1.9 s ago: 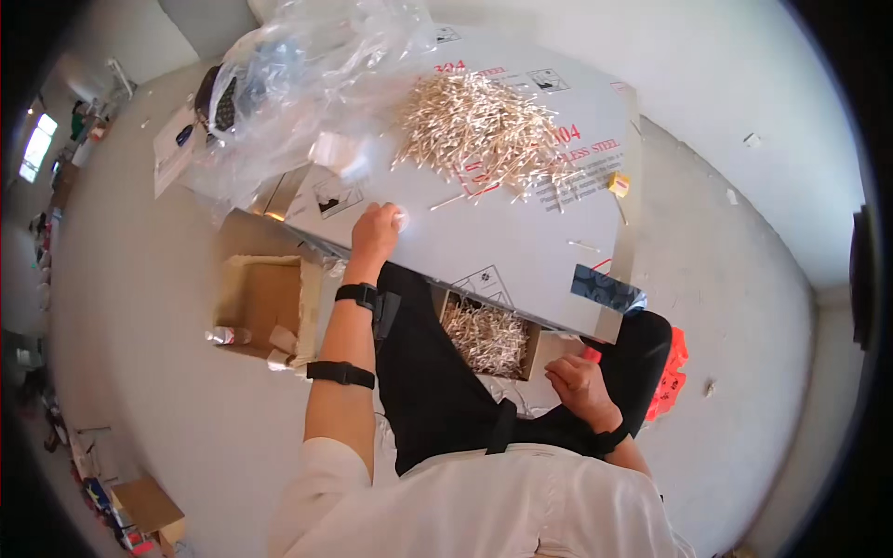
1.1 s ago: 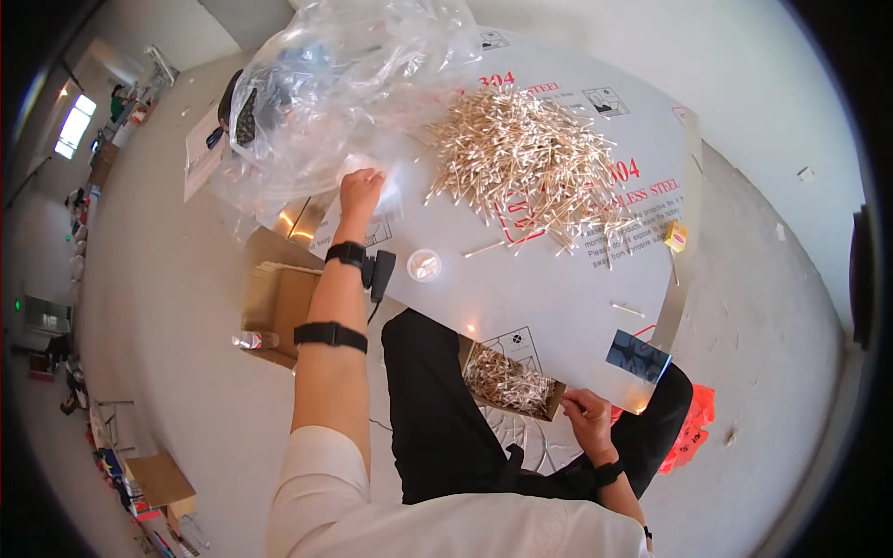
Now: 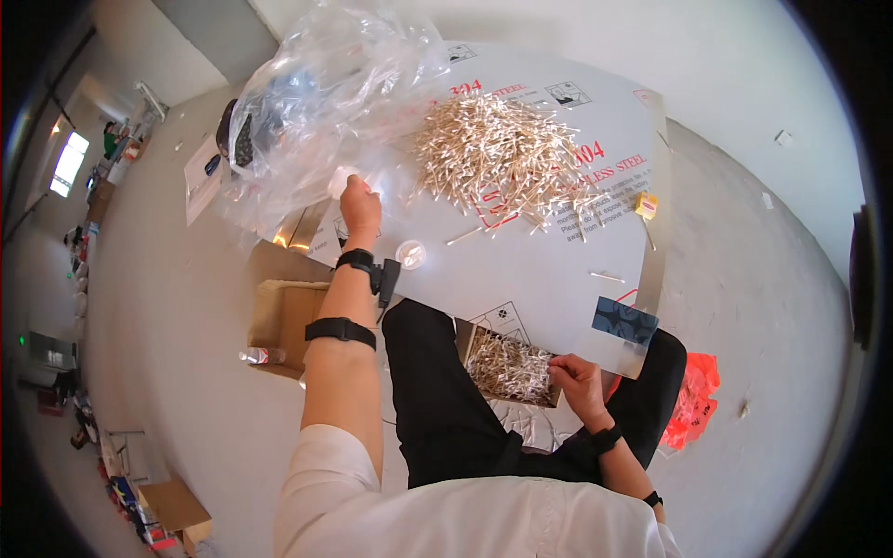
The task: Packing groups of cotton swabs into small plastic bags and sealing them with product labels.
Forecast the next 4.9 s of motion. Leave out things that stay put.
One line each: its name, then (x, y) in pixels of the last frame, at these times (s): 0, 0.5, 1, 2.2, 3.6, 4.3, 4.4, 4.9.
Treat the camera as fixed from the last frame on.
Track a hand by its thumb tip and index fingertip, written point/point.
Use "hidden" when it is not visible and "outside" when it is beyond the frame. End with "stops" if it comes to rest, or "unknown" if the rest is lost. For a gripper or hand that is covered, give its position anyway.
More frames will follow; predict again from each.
small clear plastic bag: (345, 181) (547, 345) (575, 375) (633, 383) (679, 324) (673, 318) (678, 323) (661, 337)
left hand: (370, 190)/(361, 188) (544, 370)/(545, 366) (555, 330)/(559, 319) (603, 355)/(608, 350) (659, 321)/(663, 320) (655, 311)/(650, 311) (654, 316)/(647, 315) (641, 311)/(638, 307)
right hand: (551, 369)/(549, 365) (550, 330)/(535, 331) (580, 345)/(573, 353) (603, 376)/(605, 379) (659, 336)/(656, 339) (650, 327)/(653, 326) (650, 333)/(654, 337) (624, 337)/(622, 352)

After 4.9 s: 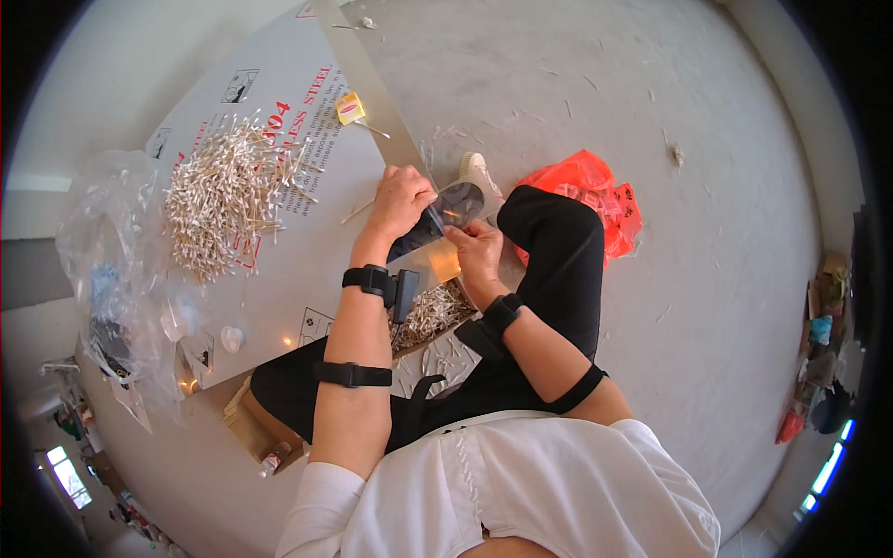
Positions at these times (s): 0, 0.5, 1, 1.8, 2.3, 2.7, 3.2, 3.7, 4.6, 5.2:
bunch of cotton swabs: hidden hidden (258, 242) (323, 252) (336, 258) (329, 255) (331, 248) (333, 250) (338, 250) (349, 253)
left hand: (432, 193)/(428, 192) (435, 197)/(426, 192) (286, 248)/(271, 232) (294, 255)/(273, 251) (304, 246)/(299, 243) (326, 307)/(318, 297) (361, 258)/(319, 228) (341, 262)/(299, 241) (315, 237)/(304, 222) (324, 244)/(317, 227)
right hand: (441, 228)/(454, 240) (450, 232)/(468, 241) (386, 235)/(385, 224) (359, 272)/(352, 259) (349, 263)/(338, 252) (349, 260)/(343, 252) (366, 234)/(358, 220) (348, 228)/(343, 211) (345, 190)/(340, 183) (353, 228)/(347, 216)

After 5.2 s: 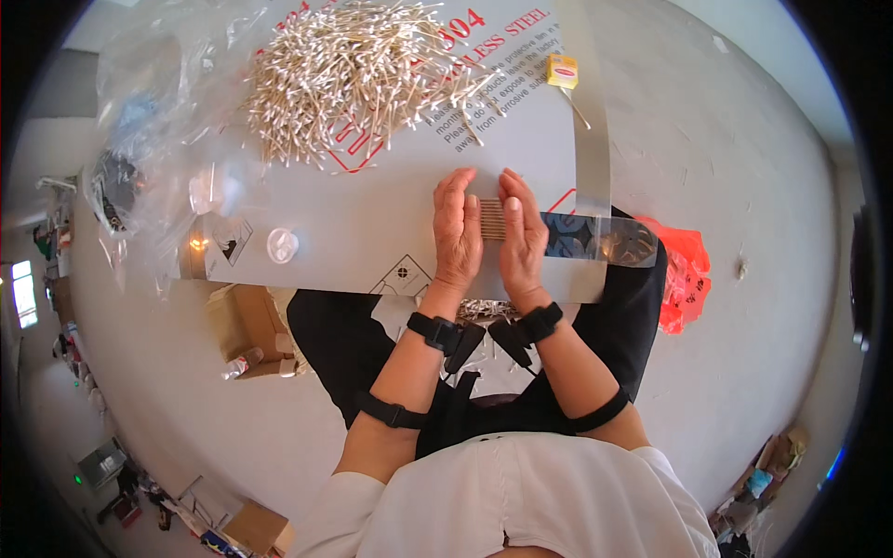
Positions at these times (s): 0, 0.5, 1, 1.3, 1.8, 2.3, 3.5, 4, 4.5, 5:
small bunch of cotton swabs: hidden hidden hidden hidden (455, 156) (461, 190) (482, 187) (478, 188) (472, 189) (469, 182)
left hand: (472, 195)/(468, 171) (404, 186)/(403, 173) (382, 154)/(374, 148) (422, 186)/(419, 167) (445, 157)/(455, 147) (441, 190)/(441, 176) (449, 195)/(451, 175) (456, 175)/(454, 168) (498, 232)/(473, 176) (430, 183)/(406, 152)
right hand: (513, 198)/(504, 178) (538, 191)/(526, 181) (529, 194)/(519, 187) (527, 193)/(520, 186) (527, 193)/(517, 185) (521, 195)/(518, 187) (513, 193)/(515, 181) (506, 181)/(506, 178) (510, 164)/(501, 153) (521, 163)/(513, 142)

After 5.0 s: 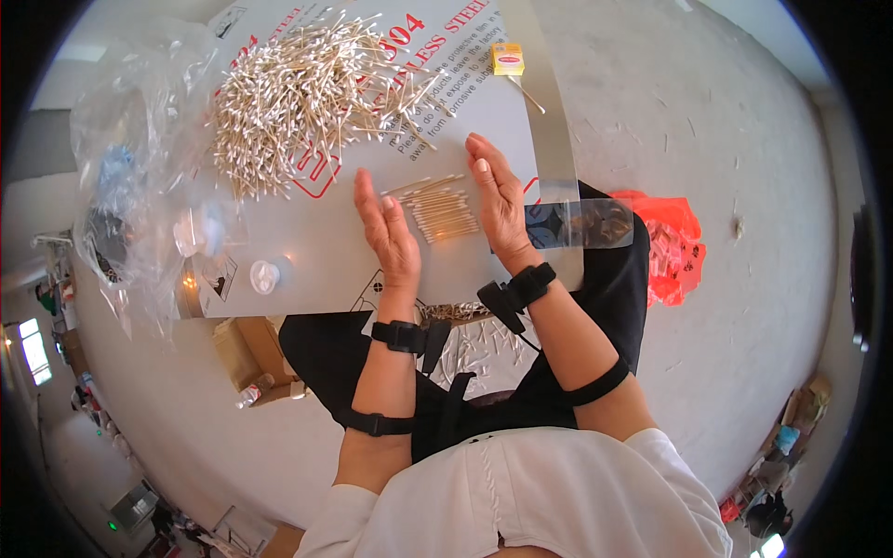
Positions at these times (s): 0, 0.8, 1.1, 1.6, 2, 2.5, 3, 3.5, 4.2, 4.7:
small bunch of cotton swabs: (430, 188) (447, 187) (442, 189) (452, 185) stops
left hand: (390, 196)/(366, 169) (473, 225)/(433, 175) (483, 255)/(455, 194) (425, 181)/(409, 148) (396, 203)/(381, 170) (435, 259)/(411, 218) (489, 268)/(452, 209) unknown
right hand: (479, 160)/(469, 140) (508, 169)/(487, 151) (507, 177)/(487, 160) (484, 174)/(472, 149) (519, 179)/(506, 158) (510, 228)/(507, 217) (501, 236)/(497, 226) (493, 239)/(491, 225) (491, 240)/(491, 230) (487, 239)/(487, 220)

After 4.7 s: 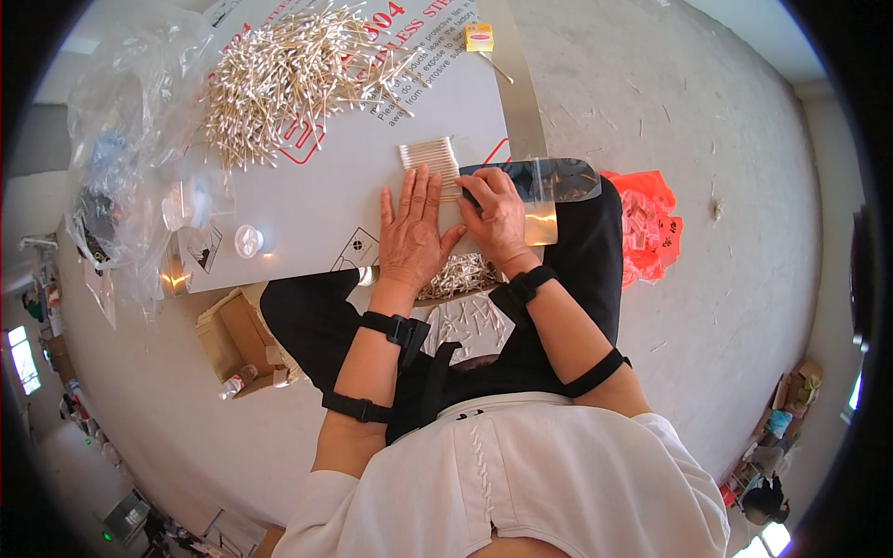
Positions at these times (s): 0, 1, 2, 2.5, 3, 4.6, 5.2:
right hand: (462, 201)/(462, 182) (465, 184)/(462, 173) (469, 204)/(466, 197) (465, 197)/(463, 188) (464, 187)/(462, 175) (449, 164)/(449, 159) (444, 156)/(446, 151)

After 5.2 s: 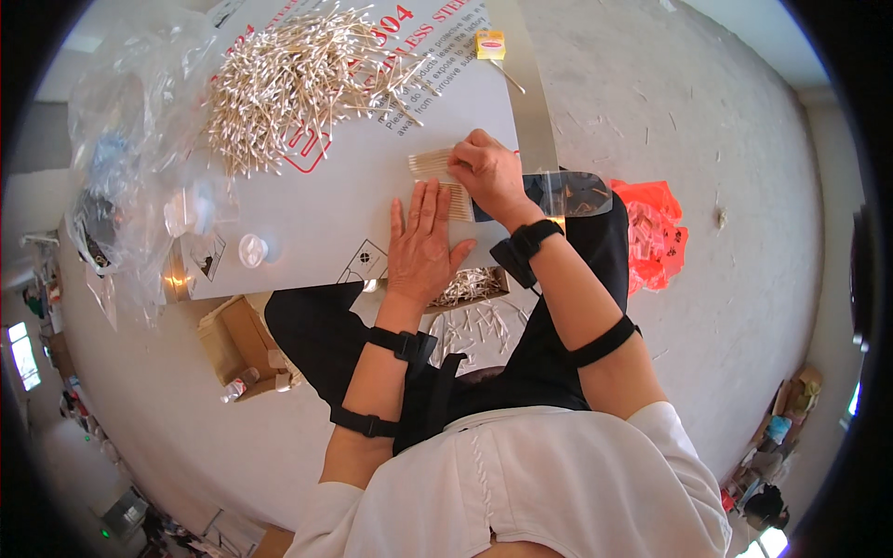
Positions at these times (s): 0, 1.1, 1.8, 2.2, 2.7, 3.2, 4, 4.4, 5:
small clear plastic bag: (579, 194) (579, 194) (589, 191) (585, 191) (584, 191) (576, 189) (564, 197) (555, 192) (561, 190)
bunch of cotton swabs: (444, 202) (493, 196) (513, 195) (512, 197) (513, 197) (515, 198) (525, 197) (533, 193) (544, 192)
small bunch of cotton swabs: (433, 163) (432, 145) stops
left hand: (473, 240)/(441, 188) (473, 181)/(472, 157) (512, 214)/(499, 165) (523, 222)/(500, 170) unknown
right hand: (454, 166)/(455, 161) (519, 172)/(512, 153) (548, 192)/(544, 163) (536, 206)/(530, 173) (536, 204)/(541, 177) (541, 200)/(541, 200) (545, 192)/(550, 196) (580, 192)/(570, 195) (561, 175)/(556, 179)

